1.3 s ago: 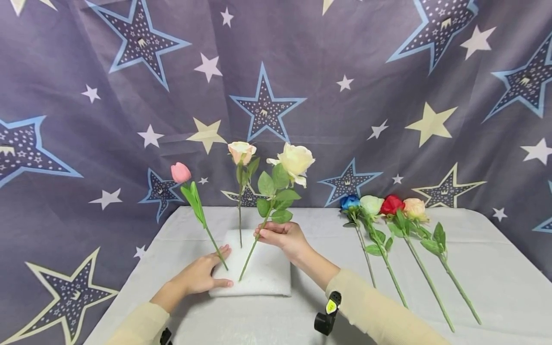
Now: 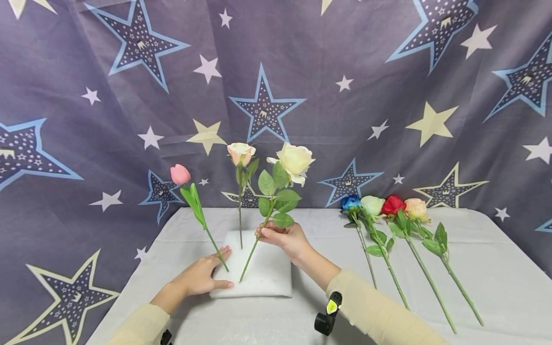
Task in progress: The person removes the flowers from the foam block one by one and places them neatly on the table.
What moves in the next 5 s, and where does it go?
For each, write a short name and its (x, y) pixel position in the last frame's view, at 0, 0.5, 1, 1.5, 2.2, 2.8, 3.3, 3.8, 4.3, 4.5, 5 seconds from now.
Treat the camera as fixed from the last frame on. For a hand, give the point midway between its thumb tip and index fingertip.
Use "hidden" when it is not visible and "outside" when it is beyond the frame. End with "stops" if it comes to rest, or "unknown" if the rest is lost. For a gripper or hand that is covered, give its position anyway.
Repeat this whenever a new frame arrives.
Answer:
large cream-white rose: (273, 202) (274, 202) (284, 192) (314, 194) (331, 216) (341, 228) (349, 238) (348, 243) stops
right hand: (258, 229) (258, 229) (266, 214) (296, 207) (319, 228) (331, 237) (343, 246) (344, 250) (349, 241) (348, 236) (328, 223)

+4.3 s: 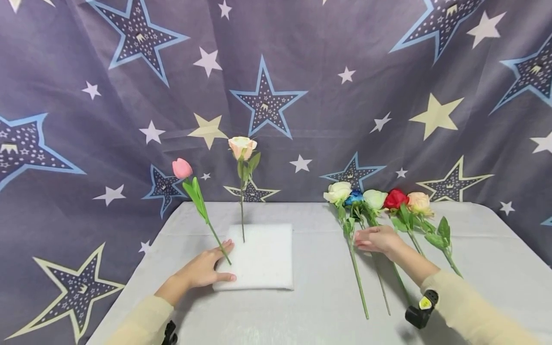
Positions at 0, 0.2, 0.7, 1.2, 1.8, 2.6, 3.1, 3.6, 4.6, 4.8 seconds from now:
small peach rose with thin dark stem: (242, 183) (242, 183) (242, 183) (242, 183) (242, 183) (242, 183) (230, 204) (258, 210) (288, 208) (288, 208)
right hand: (350, 235) (350, 230) (329, 217) (294, 203) (262, 194) (239, 205) (233, 225) (241, 230) (261, 223) (260, 223)

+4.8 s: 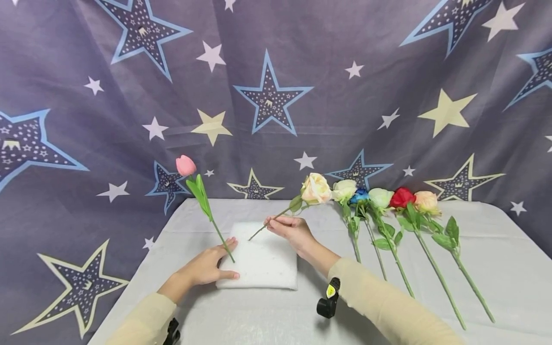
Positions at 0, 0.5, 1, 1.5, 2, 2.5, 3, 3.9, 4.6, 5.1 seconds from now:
small peach rose with thin dark stem: (292, 206) (287, 206) (291, 183) (299, 187) (301, 204) (313, 224) (324, 235) (330, 239) stops
right hand: (264, 221) (261, 221) (272, 201) (283, 203) (291, 219) (307, 233) (318, 240) (327, 237) (295, 221) (258, 217)

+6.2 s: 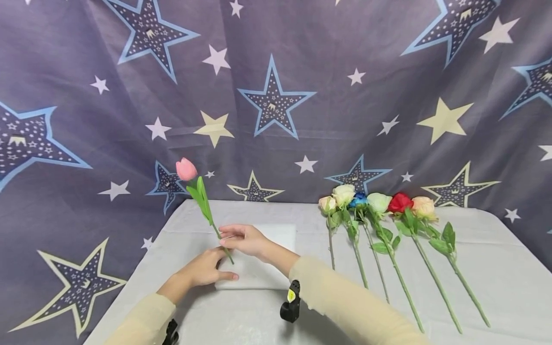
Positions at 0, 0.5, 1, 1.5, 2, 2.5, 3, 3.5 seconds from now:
pink tulip: (204, 206) (216, 227) (247, 226) (254, 218) (272, 214) (294, 223) (307, 234) hidden
right hand: (215, 236) (219, 248) (234, 245) (239, 235) (262, 229) (286, 236) (301, 242) unknown

